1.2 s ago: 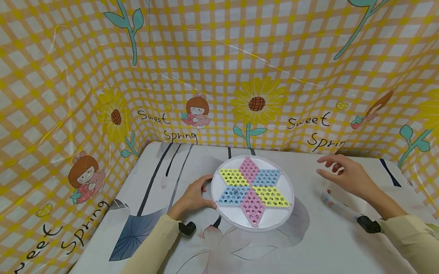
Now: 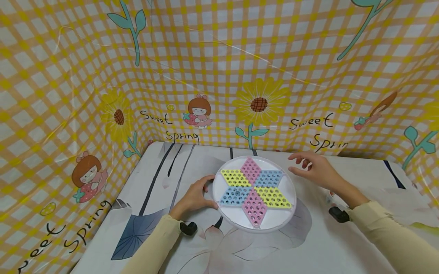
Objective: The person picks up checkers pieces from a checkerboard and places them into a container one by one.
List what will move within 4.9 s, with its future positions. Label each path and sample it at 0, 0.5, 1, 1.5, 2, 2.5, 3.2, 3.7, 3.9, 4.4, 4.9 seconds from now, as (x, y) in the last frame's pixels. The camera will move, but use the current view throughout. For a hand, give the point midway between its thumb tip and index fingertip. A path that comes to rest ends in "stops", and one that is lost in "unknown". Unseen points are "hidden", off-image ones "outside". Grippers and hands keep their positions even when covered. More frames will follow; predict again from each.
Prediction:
blue glass marble: (238, 193) (238, 193) (238, 193) (238, 193) (238, 193) (238, 193) (237, 192) (238, 191) (237, 191) (236, 188) (238, 179)
right hand: (299, 165) (282, 165) (268, 168) (260, 173) (250, 183) (247, 189) (248, 193) (248, 193) (248, 193) (248, 188) (250, 178)

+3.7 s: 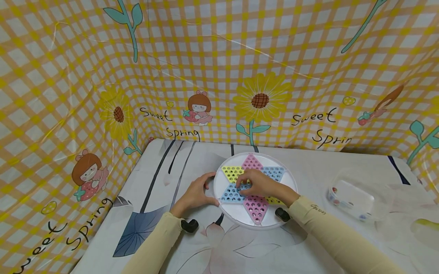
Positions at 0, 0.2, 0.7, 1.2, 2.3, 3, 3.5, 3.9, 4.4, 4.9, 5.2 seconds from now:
blue glass marble: (239, 189) (238, 188) (237, 185) (240, 177) (241, 171) (266, 170) (292, 171) (316, 172) (335, 178) (337, 179) (339, 181)
right hand: (249, 190) (250, 190) (249, 185) (251, 176) (254, 172) (277, 171) (303, 172) (326, 174) (346, 180) (348, 181) (350, 181)

